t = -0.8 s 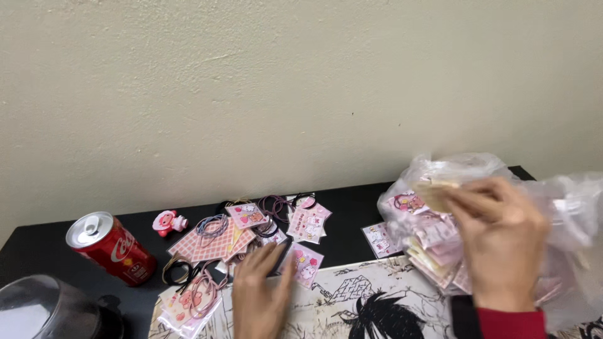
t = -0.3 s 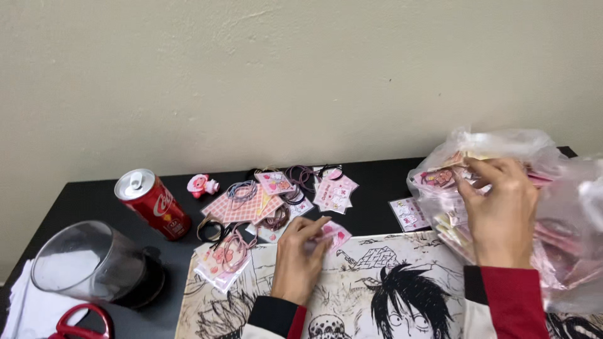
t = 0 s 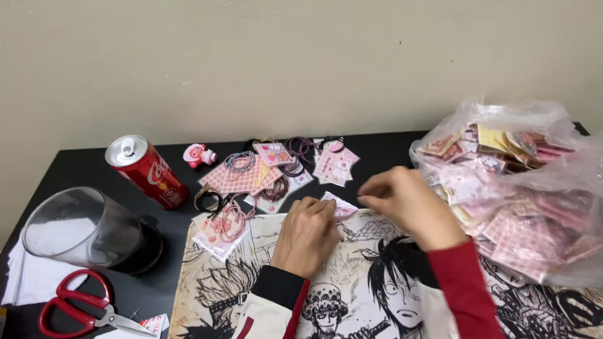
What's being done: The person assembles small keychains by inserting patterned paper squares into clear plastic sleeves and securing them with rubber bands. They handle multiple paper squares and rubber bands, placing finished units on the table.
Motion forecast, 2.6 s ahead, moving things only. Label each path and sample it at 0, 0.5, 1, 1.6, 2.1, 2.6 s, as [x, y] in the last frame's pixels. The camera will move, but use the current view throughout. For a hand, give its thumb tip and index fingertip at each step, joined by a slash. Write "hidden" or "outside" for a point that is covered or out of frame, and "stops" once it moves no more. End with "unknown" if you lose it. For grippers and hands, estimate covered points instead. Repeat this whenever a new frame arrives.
pink checkered paper square in clear sleeve: [339, 206] [314, 188] [314, 187] [305, 188] [278, 197] [281, 195]
black rubber band: [333, 145] [333, 145] [333, 145] [333, 145] [330, 145] [347, 146]
pale pink cartoon card packets: [335, 165] [335, 165] [335, 165] [335, 165] [331, 166] [321, 186]
left hand: [331, 221]/[334, 212] [319, 189]/[305, 174] [316, 185]/[309, 175] [299, 195]/[292, 176] [291, 194]/[291, 186] [297, 193]/[287, 177]
right hand: [357, 205]/[356, 198] [320, 181]/[320, 169] [322, 184]/[321, 174] [330, 183]/[333, 170] [334, 144]/[329, 135] [349, 135]/[350, 132]

